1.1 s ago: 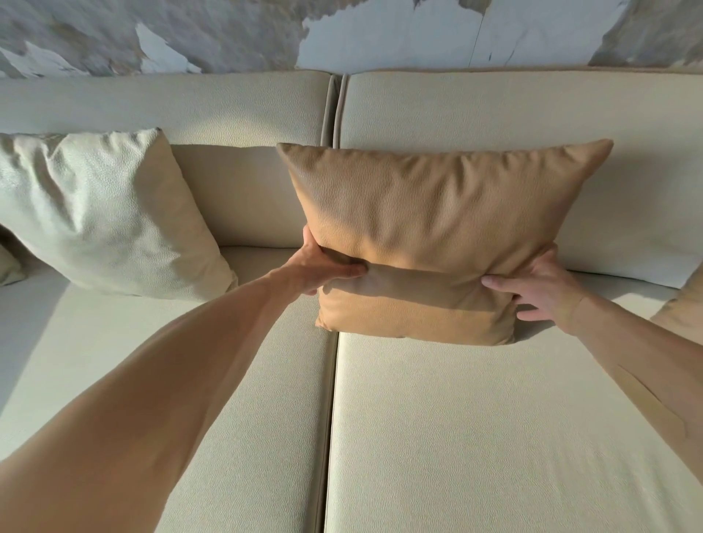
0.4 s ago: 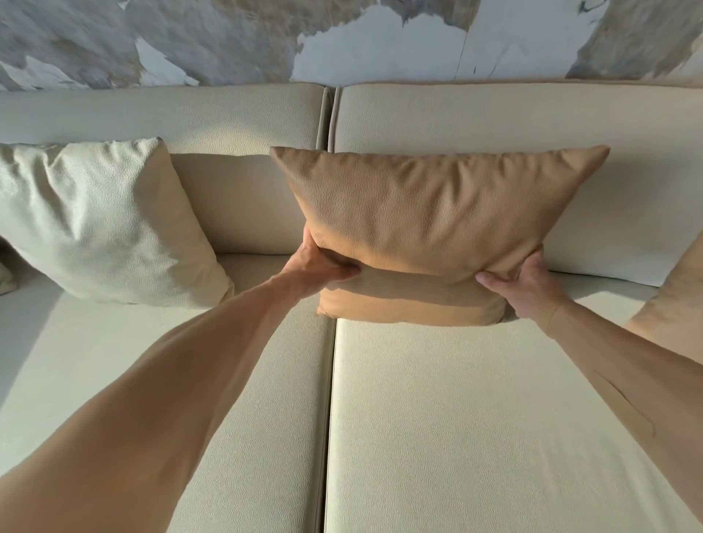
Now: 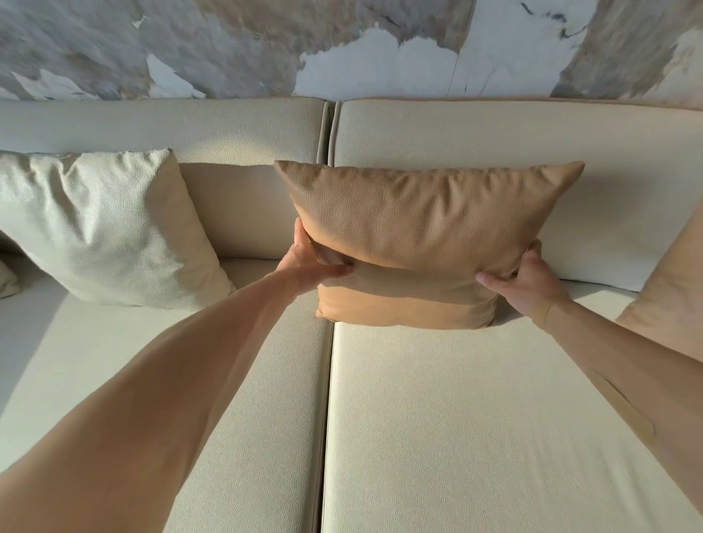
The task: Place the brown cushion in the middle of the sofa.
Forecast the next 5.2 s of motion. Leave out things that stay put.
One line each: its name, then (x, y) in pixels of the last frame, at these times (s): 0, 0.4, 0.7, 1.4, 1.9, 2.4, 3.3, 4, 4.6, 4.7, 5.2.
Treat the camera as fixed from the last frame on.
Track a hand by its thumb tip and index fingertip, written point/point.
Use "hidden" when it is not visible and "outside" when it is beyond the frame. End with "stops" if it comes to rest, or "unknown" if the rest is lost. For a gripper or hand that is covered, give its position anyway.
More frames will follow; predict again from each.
brown cushion: (674, 291) (674, 291) (674, 291) (674, 291) (674, 291) (674, 291) (674, 291) outside outside outside outside
left hand: (353, 268)/(307, 217) (332, 273)/(271, 196) (326, 306)/(257, 173) unknown
right hand: (475, 275)/(517, 251) (481, 295)/(526, 240) (509, 329)/(553, 237) unknown

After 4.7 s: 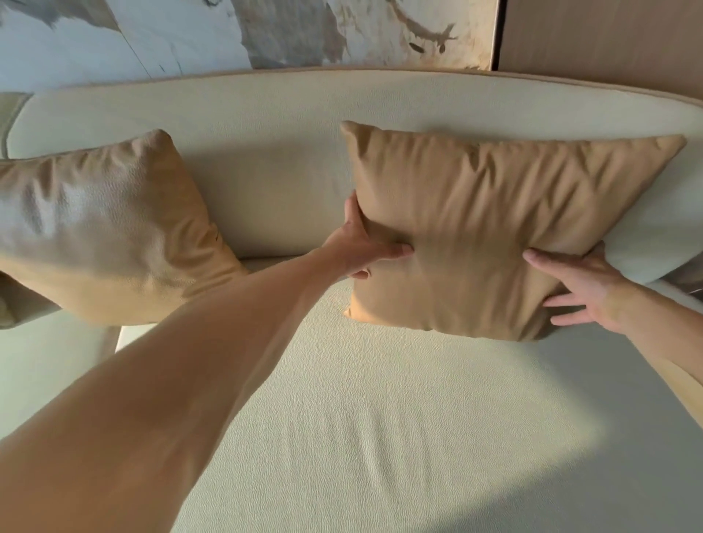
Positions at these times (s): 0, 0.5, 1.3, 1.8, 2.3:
brown cushion: (475, 233) (475, 238) (499, 232) (504, 229) (508, 234)
left hand: (412, 252)/(359, 194) (418, 248)/(366, 192) (442, 249)/(392, 185) (442, 250)/(390, 185) (433, 250)/(377, 182)
right hand: (517, 254)/(557, 243) (520, 258)/(566, 249) (557, 262)/(606, 247) (562, 260)/(607, 249) (573, 286)/(617, 271)

